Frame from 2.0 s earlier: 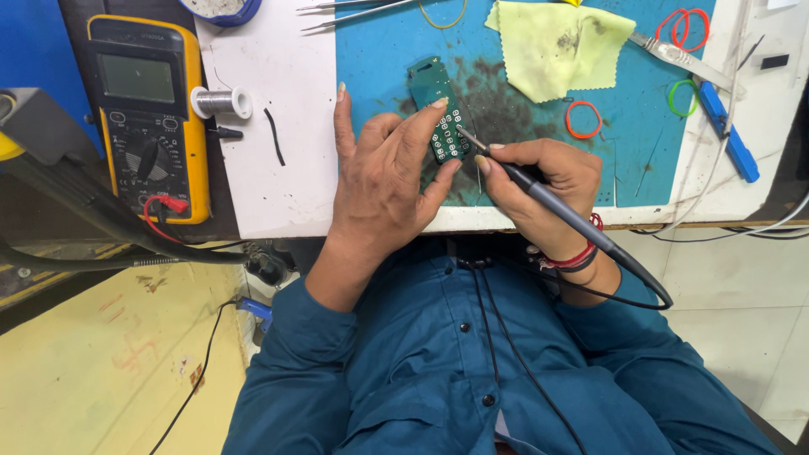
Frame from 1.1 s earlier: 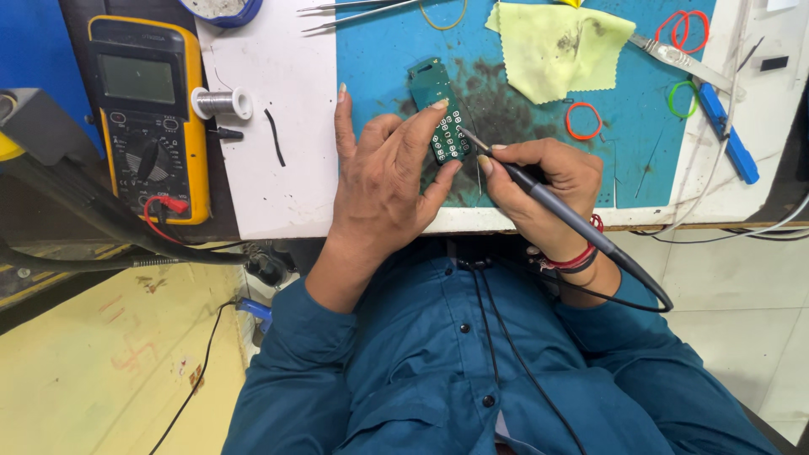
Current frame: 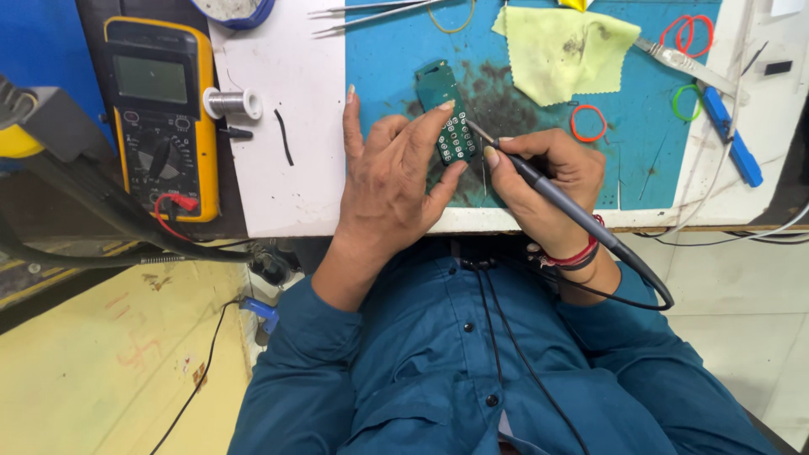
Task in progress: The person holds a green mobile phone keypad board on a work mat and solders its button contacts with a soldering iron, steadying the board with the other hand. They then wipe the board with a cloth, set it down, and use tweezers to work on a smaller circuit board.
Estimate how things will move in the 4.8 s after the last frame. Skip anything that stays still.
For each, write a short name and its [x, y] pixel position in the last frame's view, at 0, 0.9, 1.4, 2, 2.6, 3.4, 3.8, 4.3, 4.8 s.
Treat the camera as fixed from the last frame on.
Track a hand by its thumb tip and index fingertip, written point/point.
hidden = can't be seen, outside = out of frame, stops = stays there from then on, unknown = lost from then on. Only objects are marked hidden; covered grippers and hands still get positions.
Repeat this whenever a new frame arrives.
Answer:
green phone keypad circuit board: [446, 112] [447, 113] [447, 114] [448, 114] [446, 114] [448, 114] [447, 113] [428, 144] [424, 145]
grey soldering iron: [564, 203] [564, 203] [565, 205] [562, 205] [560, 203] [565, 206] [580, 199] [577, 214] [577, 216]
left hand: [459, 166]/[444, 99] [461, 168]/[444, 101] [461, 168]/[442, 100] [463, 167]/[444, 102] [461, 167]/[444, 102] [462, 167]/[445, 102] [431, 161]/[456, 107] [455, 162]/[437, 93] [464, 170]/[471, 134]
right hand: [494, 152]/[507, 146] [492, 154]/[502, 145] [492, 154]/[502, 145] [494, 156]/[503, 146] [490, 154]/[501, 140] [494, 154]/[507, 145] [527, 144]/[544, 138] [510, 161]/[523, 157] [513, 163]/[526, 159]

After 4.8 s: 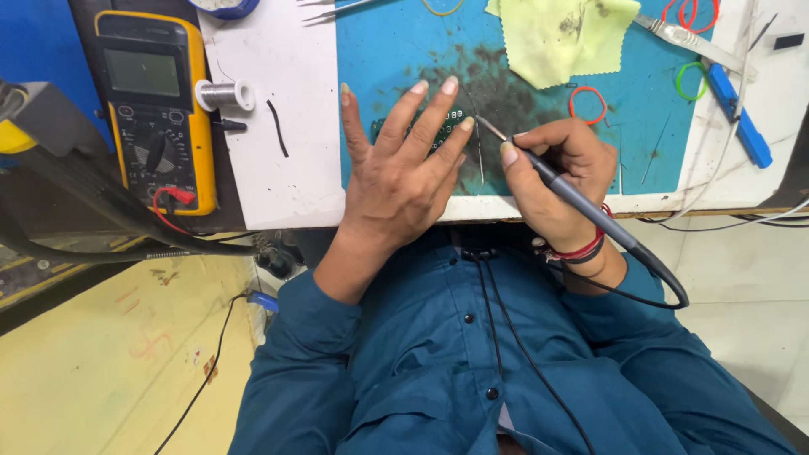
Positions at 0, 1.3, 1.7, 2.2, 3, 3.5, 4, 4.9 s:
left hand: [460, 156]/[465, 118] [451, 146]/[429, 90] [450, 147]/[427, 91] [451, 149]/[429, 95] [443, 152]/[423, 125] stops
right hand: [510, 147]/[523, 142] [496, 156]/[506, 151] [493, 155]/[505, 148] [492, 155]/[503, 148] [489, 156]/[498, 148] [490, 155]/[499, 145] [491, 155]/[503, 148] [484, 157]/[495, 143]

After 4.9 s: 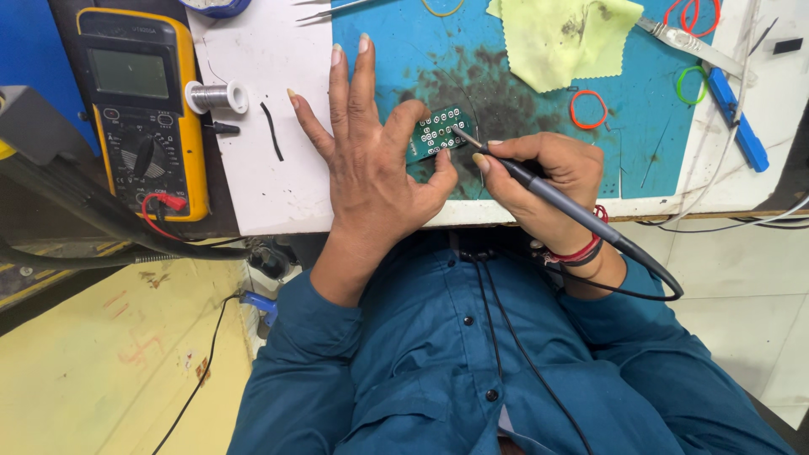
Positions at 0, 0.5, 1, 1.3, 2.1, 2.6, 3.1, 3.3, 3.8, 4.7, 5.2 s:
grey soldering iron: [565, 205] [563, 205] [565, 205] [563, 204] [562, 204] [566, 207] [619, 250] [648, 263] [582, 213] [557, 219] [557, 221]
right hand: [485, 159]/[496, 145] [479, 162]/[490, 146] [485, 161]/[493, 148] [482, 160]/[492, 146] [481, 162]/[492, 146] [484, 161]/[494, 152] [555, 177]/[570, 177] [552, 183]/[565, 184] [496, 164]/[506, 152] [479, 162]/[490, 153] [480, 164]/[491, 157]

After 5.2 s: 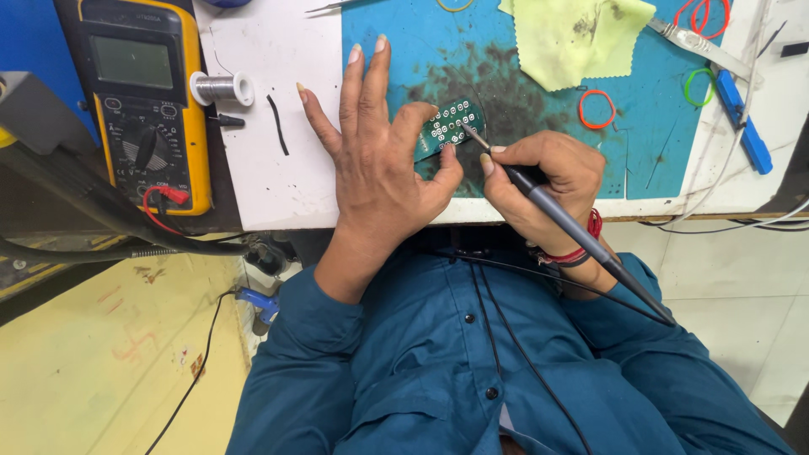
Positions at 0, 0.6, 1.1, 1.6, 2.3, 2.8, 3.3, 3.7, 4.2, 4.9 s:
grey soldering iron: [565, 220] [565, 219] [564, 218] [562, 216] [565, 220] [563, 219] [565, 222] [573, 214] [581, 217] [582, 219]
right hand: [489, 161]/[500, 154] [488, 160]/[499, 153] [486, 161]/[497, 151] [486, 162]/[498, 153] [487, 162]/[499, 155] [486, 163]/[499, 154] [487, 162]/[501, 156] [498, 154]/[511, 147] [500, 159]/[513, 156] [501, 161]/[516, 159]

